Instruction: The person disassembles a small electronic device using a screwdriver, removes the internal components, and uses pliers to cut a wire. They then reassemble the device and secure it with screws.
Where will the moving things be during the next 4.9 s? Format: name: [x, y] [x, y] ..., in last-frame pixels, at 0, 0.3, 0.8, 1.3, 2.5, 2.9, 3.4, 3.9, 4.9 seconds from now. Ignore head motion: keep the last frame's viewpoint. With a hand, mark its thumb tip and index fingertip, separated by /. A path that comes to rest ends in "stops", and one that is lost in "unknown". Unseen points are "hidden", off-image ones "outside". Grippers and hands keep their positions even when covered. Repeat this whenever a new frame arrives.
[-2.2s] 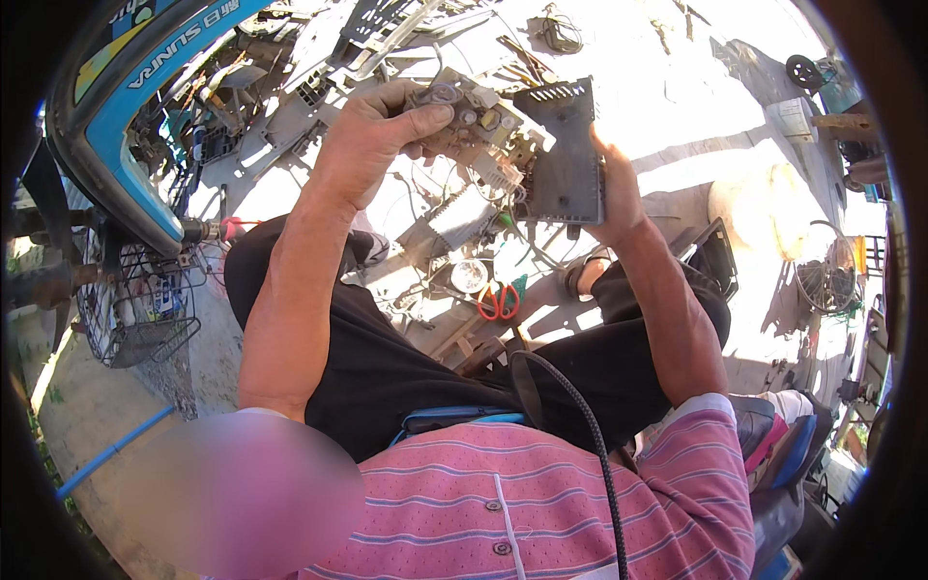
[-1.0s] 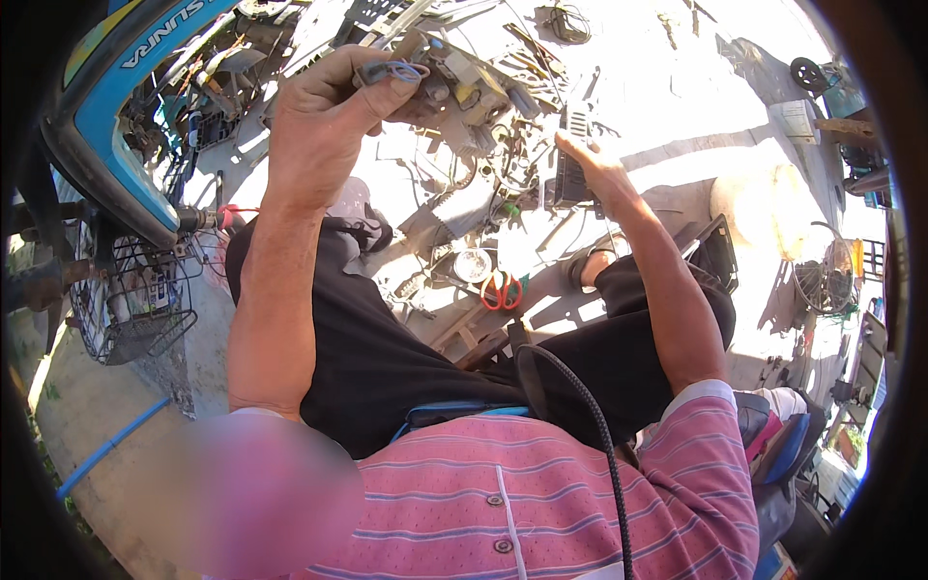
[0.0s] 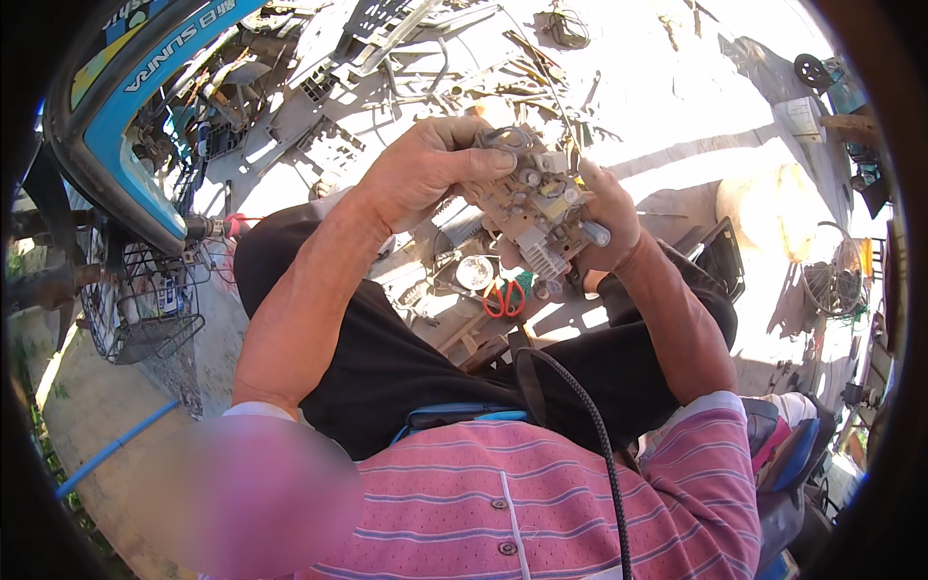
circuit board: [532, 200] [549, 168] [553, 153] [554, 152] [593, 159] [602, 164] [604, 162] [631, 157] [649, 134]
red-handled scissors: [503, 294] [503, 294] [503, 294] [503, 294] [503, 294] [507, 292] [510, 294] [504, 262] [452, 246]
black cable: [502, 138] [468, 117] [449, 139] [488, 150] hidden hidden hidden hidden hidden
black-handled screwdriver: [582, 217] [592, 230] hidden hidden [611, 240] [604, 247] [606, 253] [622, 249] [634, 228]
left hand: [505, 163]/[513, 153] [453, 130]/[451, 102] [441, 152]/[434, 132] [500, 162]/[495, 142] [493, 304]/[482, 304] [502, 303]/[490, 290] [504, 302]/[500, 311] [484, 249]/[481, 267] [336, 225]/[389, 213]
right hand: [580, 150]/[515, 168] [572, 181]/[532, 191] [544, 197]/[570, 128] [541, 191]/[565, 131] [625, 134]/[572, 139] [638, 132]/[568, 129] [654, 134]/[570, 127] [679, 131]/[590, 118] [695, 117]/[620, 97]

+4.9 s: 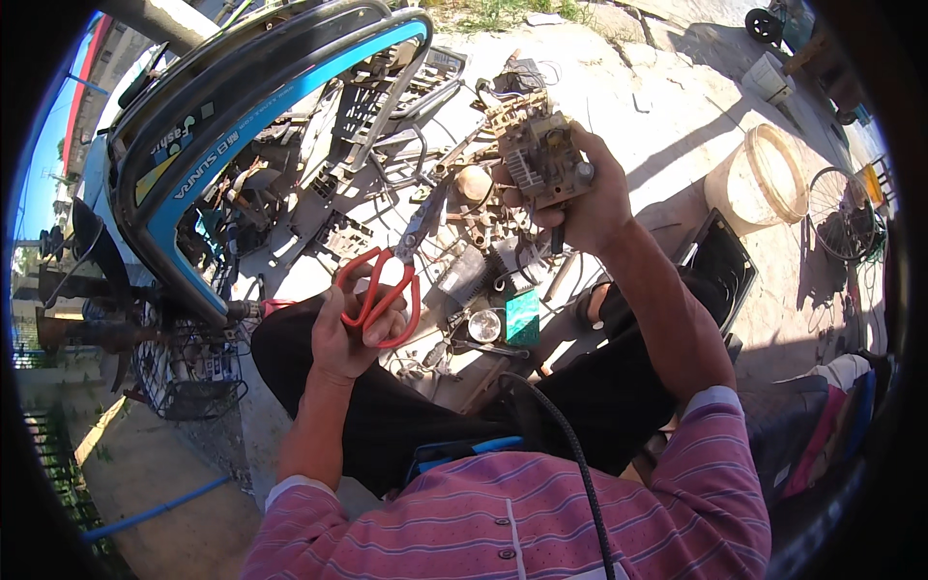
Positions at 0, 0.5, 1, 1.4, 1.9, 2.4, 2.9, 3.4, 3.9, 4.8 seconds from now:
circuit board: [544, 157] [542, 160] [535, 166] [528, 171] [520, 182] [517, 196] [518, 211] [501, 225] [495, 233] [537, 173]
red-handled scissors: [389, 278] [369, 264] [411, 273] [397, 288] [405, 217] [408, 216] [412, 222] [417, 244] [438, 258] [423, 256]
black-handled screwdriver: [558, 238] [557, 240] [554, 247] [552, 250] [548, 254] [548, 263] [553, 273] [538, 281] [536, 275] [549, 234]
left hand: [330, 285]/[366, 273] [328, 262]/[370, 239] [358, 271]/[404, 246] [365, 300]/[410, 255] [414, 239]/[408, 193] [410, 230]/[415, 202] [411, 228]/[409, 214] [420, 253]/[414, 242] [461, 269]/[449, 264] [440, 276]/[441, 240]
right hand: [578, 123]/[511, 137] [575, 123]/[506, 140] [567, 130]/[497, 148] [560, 135]/[495, 155] [545, 145]/[490, 170] [537, 165]/[491, 190] [536, 175]/[492, 207] [514, 198]/[481, 228] [503, 216]/[499, 240] [555, 152]/[519, 164]

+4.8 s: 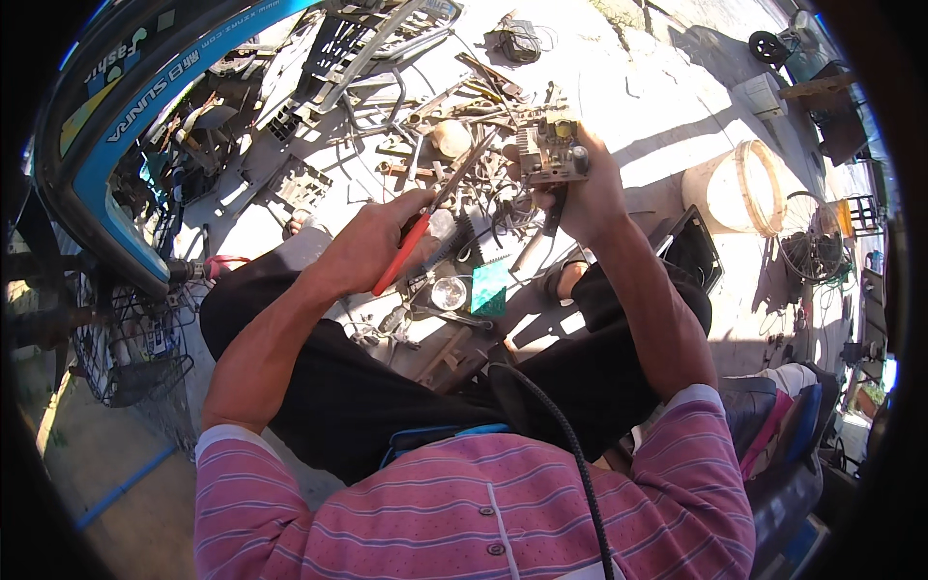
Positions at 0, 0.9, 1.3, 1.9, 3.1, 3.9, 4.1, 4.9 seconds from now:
red-handled scissors: [420, 225] [421, 262] [420, 267] [419, 270] [440, 274] [424, 231] [428, 231] [433, 230]
left hand: [429, 246]/[431, 203] [436, 294]/[459, 271] [434, 295]/[463, 280] [432, 295]/[457, 286] [461, 302]/[460, 280] [413, 238]/[419, 207] [416, 239]/[425, 208] [417, 238]/[429, 207]
right hand: [576, 127]/[532, 130] [591, 115]/[524, 122] [600, 112]/[520, 122] [603, 115]/[521, 122] [571, 113]/[512, 124] [567, 116]/[515, 122] [570, 119]/[520, 122] [568, 122]/[533, 130]

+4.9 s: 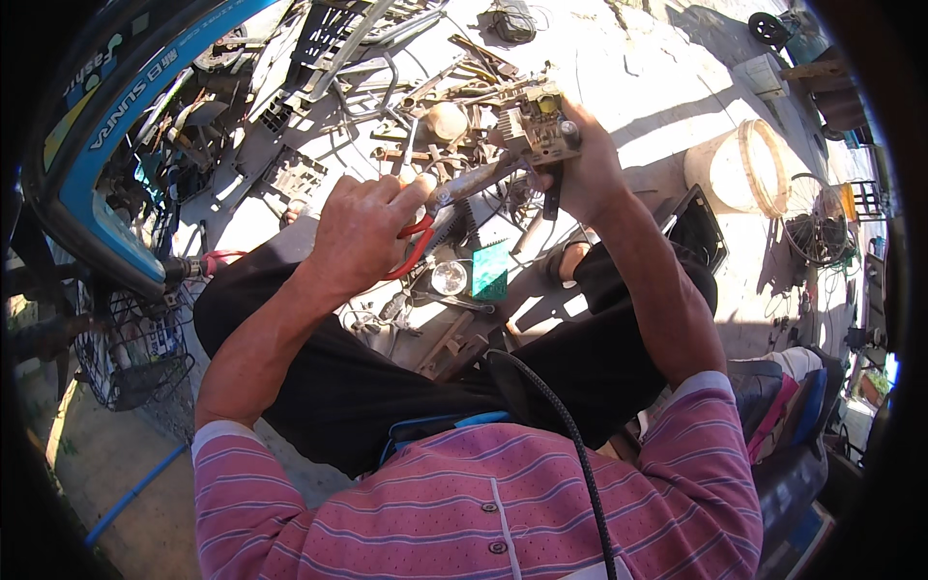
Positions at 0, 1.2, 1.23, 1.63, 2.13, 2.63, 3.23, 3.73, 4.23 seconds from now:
circuit board: [539, 122] [530, 128] [530, 128] [531, 133] [531, 148] [534, 123] [529, 133] [557, 100] [547, 99]
red-handled scissors: [426, 215] [426, 223] [426, 223] [428, 239] [430, 244] [433, 231] [430, 241] [418, 225] [374, 266]
black-handled screwdriver: [552, 197] [539, 204] [539, 204] [546, 209] [553, 216] [548, 200] [545, 206] [567, 178] [566, 175]
left hand: [410, 223]/[421, 191] [412, 233]/[416, 205] [413, 233]/[417, 205] [422, 242]/[425, 217] [422, 244]/[429, 219] [425, 235]/[430, 207] [435, 241]/[435, 214] [422, 238]/[409, 218] [374, 267]/[363, 256]
right hand: [563, 99]/[526, 108] [551, 108]/[523, 122] [551, 108]/[524, 122] [555, 108]/[522, 123] [548, 118]/[511, 133] [558, 108]/[526, 119] [553, 107]/[519, 118] [580, 88]/[545, 93] [569, 74]/[535, 82]

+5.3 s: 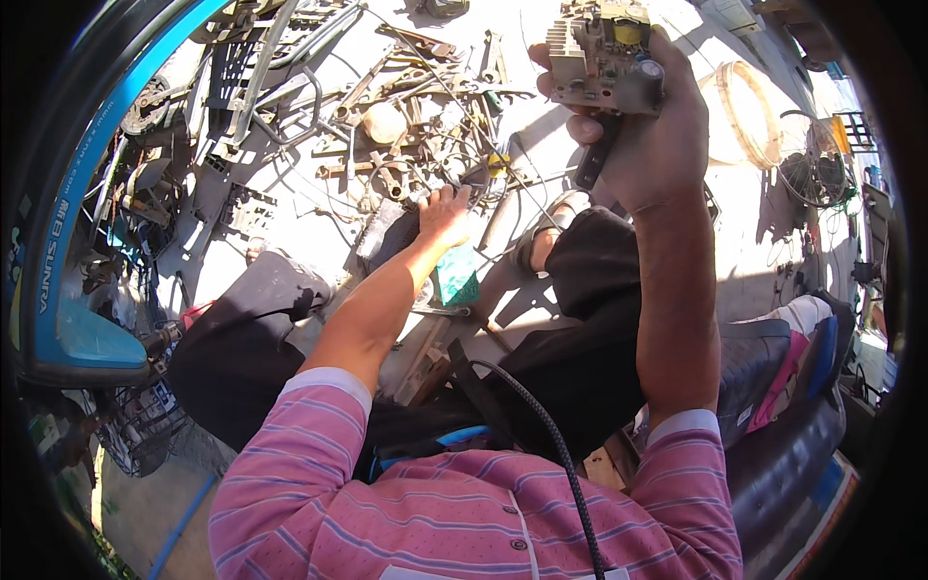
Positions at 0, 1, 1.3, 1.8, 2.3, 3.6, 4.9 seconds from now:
circuit board: [605, 55] [552, 58] [515, 58] [431, 174] [322, 220] [357, 229] [260, 190]
black cable: [486, 181] [397, 176] [284, 196] [281, 183] hidden hidden [747, 143]
black-handled screwdriver: [594, 157] [555, 151] [527, 162] [478, 245] [428, 285] hidden [792, 221]
left hand: [474, 221]/[462, 188] [359, 185]/[362, 190] [234, 204]/[264, 192] [273, 177]/[298, 191] [262, 171]/[317, 141] [331, 202]/[360, 211] [229, 197]/[250, 192]
right hand: [658, 38]/[573, 20] [596, 32]/[534, 36] [554, 30]/[490, 44] [440, 140]/[399, 156] [342, 231]/[342, 251] [341, 224]/[364, 240] [791, 143]/[790, 117]

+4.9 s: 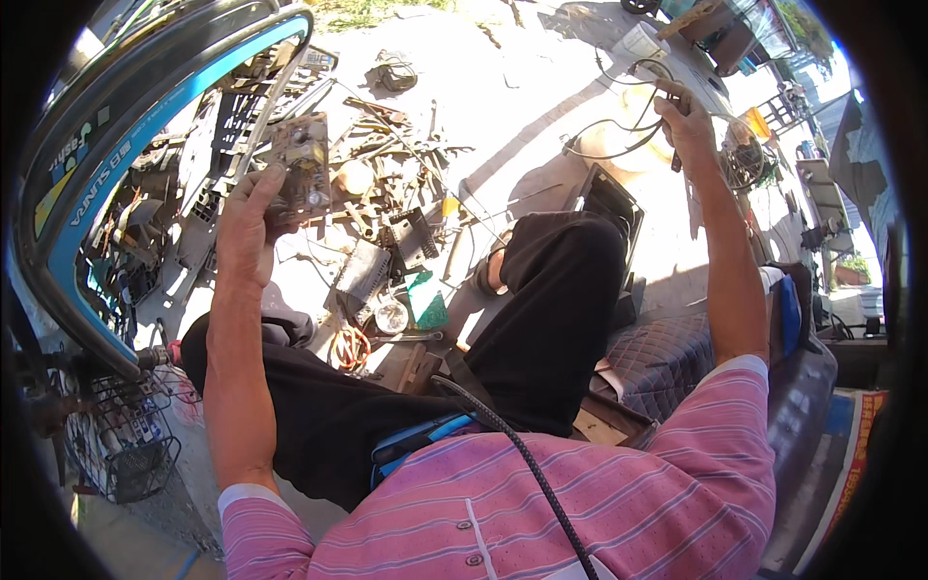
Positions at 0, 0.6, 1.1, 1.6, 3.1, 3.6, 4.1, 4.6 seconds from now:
circuit board: [297, 170] [302, 193] [307, 200] [327, 192] [357, 209] [358, 185] [372, 187] [365, 156]
black cable: [632, 123] [610, 247] [655, 202] [624, 203] [649, 213] [607, 189] hidden hidden
black-handled screwdriver: [677, 157] [674, 209] [671, 240] hidden hidden hidden hidden [435, 194]
left hand: [277, 167]/[286, 174] [287, 182]/[290, 192] [295, 190]/[303, 193] [309, 193]/[308, 199] [347, 217]/[335, 220] [347, 200]/[338, 205] [352, 183]/[348, 188] [333, 153]/[342, 168]
right hand: [654, 103]/[654, 89] [615, 260]/[610, 254] [674, 200]/[666, 192] [647, 197]/[642, 189] [659, 223]/[656, 214] [610, 182]/[604, 179] [393, 159]/[389, 179] [401, 130]/[403, 152]

